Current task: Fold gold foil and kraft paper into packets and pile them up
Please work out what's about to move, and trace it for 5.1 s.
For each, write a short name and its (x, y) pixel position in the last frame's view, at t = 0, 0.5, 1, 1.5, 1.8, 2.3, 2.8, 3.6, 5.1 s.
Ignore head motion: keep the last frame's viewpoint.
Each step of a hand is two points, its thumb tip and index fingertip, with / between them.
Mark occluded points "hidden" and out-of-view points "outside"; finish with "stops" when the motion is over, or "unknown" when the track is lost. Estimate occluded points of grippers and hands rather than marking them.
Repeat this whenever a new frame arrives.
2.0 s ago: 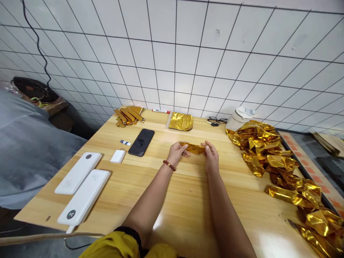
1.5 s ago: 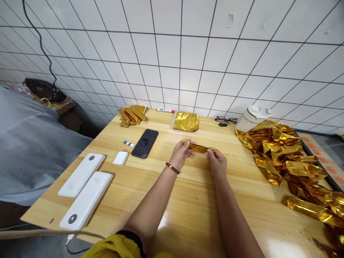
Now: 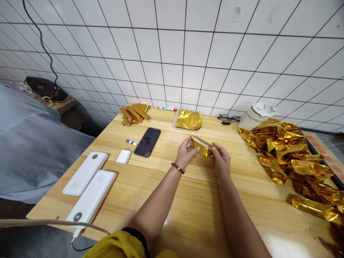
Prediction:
gold foil sheet with kraft paper backing: (202, 146) (200, 146) (197, 144) (200, 146) (202, 147) (199, 146) (198, 145) (195, 145) (192, 152)
left hand: (202, 148)/(195, 138) (193, 141)/(190, 146) (196, 143)/(190, 142) (191, 149)/(190, 136) (187, 147)/(186, 135) (194, 149)/(193, 142) (196, 144)/(193, 144) (200, 144)/(196, 150) (188, 145)/(186, 137)
right hand: (212, 148)/(212, 144) (215, 147)/(213, 147) (212, 148)/(210, 149) (220, 147)/(218, 149) (223, 147)/(222, 149) (214, 148)/(212, 150) (216, 147)/(212, 148) (210, 150)/(208, 146) (204, 154)/(201, 151)

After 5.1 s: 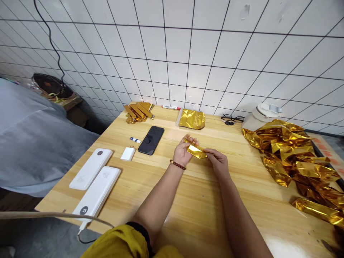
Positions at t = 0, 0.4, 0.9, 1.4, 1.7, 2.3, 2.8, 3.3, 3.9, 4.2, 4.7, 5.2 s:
gold foil sheet with kraft paper backing: (196, 151) (195, 151) (205, 145) (205, 145) (206, 145) (207, 145) (208, 152) (208, 149) (206, 151) (204, 152) (205, 153) (205, 149)
left hand: (192, 144)/(189, 136) (188, 137)/(188, 135) (198, 142)/(196, 140) (198, 140)/(197, 140) (193, 137)/(199, 141) (195, 139)/(198, 134) (202, 144)/(202, 138) (201, 144)/(200, 140) (202, 147)/(200, 144) (197, 147)/(195, 144) (196, 142)/(195, 141) (202, 144)/(198, 141)
right hand: (207, 153)/(204, 150) (205, 153)/(202, 152) (215, 148)/(217, 144) (216, 148)/(219, 146) (219, 147)/(221, 145) (215, 149)/(218, 142) (219, 146)/(217, 145) (223, 149)/(220, 142) (219, 151)/(221, 149) (216, 152)/(214, 149) (217, 148)/(215, 149) (216, 148)/(219, 145)

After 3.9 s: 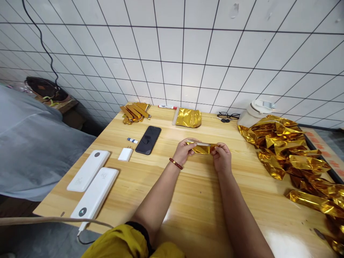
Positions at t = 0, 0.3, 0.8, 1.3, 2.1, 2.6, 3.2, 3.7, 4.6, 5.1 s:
left hand: (198, 144)/(197, 142) (194, 145)/(192, 142) (192, 140)/(192, 140) (198, 142)/(194, 140) (192, 137)/(189, 137) (198, 142)/(195, 137) (198, 145)/(201, 140) (194, 138)/(196, 135) (199, 141)/(198, 133) (193, 138)/(195, 134)
right hand: (215, 148)/(217, 146) (212, 150)/(211, 147) (213, 146)/(211, 146) (212, 145)/(215, 143) (208, 147)/(211, 139) (211, 145)/(214, 138) (217, 144)/(215, 140) (210, 146)/(209, 142) (216, 144)/(212, 140) (210, 147)/(210, 139)

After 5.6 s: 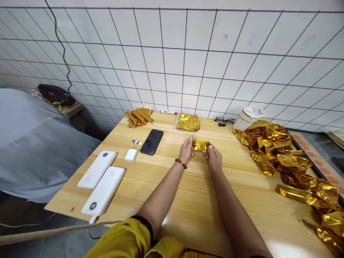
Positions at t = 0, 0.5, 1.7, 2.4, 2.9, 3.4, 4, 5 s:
gold foil sheet with kraft paper backing: (200, 146) (203, 147) (201, 151) (203, 143) (208, 145) (209, 147) (199, 149) (195, 149)
left hand: (191, 138)/(193, 135) (198, 142)/(198, 143) (191, 142)/(190, 144) (202, 154)/(201, 154) (206, 157)/(205, 156) (203, 152)/(202, 154) (191, 141)/(190, 144) (193, 143)/(190, 141)
right hand: (210, 146)/(207, 142) (210, 146)/(209, 142) (217, 147)/(214, 149) (216, 144)/(215, 145) (220, 144)/(219, 147) (217, 145)/(217, 147) (210, 150)/(213, 143) (204, 152)/(205, 151)

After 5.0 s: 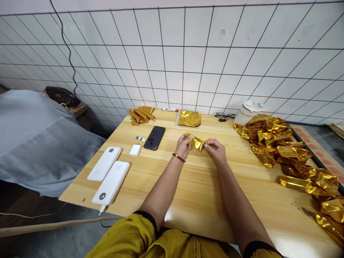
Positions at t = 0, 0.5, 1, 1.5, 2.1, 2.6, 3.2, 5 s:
gold foil sheet with kraft paper backing: (196, 143) (198, 142) (198, 142) (201, 135) (199, 141) (204, 141) (201, 141) hidden
left hand: (194, 137)/(191, 136) (194, 137)/(192, 134) (192, 137)/(190, 133) (191, 133)/(193, 132) (196, 139)/(192, 135) (199, 138)/(200, 136) (195, 136)/(199, 134) (190, 132)/(194, 133)
right hand: (205, 145)/(206, 145) (210, 140)/(207, 140) (211, 142)/(211, 137) (210, 143)/(209, 140) (204, 143)/(207, 136) unknown

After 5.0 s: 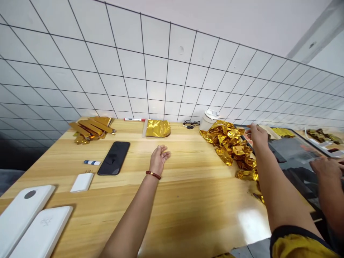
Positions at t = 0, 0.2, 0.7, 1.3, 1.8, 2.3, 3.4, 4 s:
gold foil sheet with kraft paper backing: (159, 128) (159, 128) (159, 128) (159, 128) (169, 120) (165, 143) (166, 147) (167, 146)
left hand: (160, 146)/(164, 146) (160, 145)/(163, 146) (144, 146)/(146, 144) (141, 147)/(145, 145) (150, 142)/(152, 141) (152, 143)/(153, 142) (151, 142)/(156, 140) (152, 143)/(156, 141)
right hand: (251, 121)/(246, 127) (206, 126)/(204, 128) (155, 139)/(156, 131) (158, 136)/(158, 136) (173, 124)/(171, 127) unknown

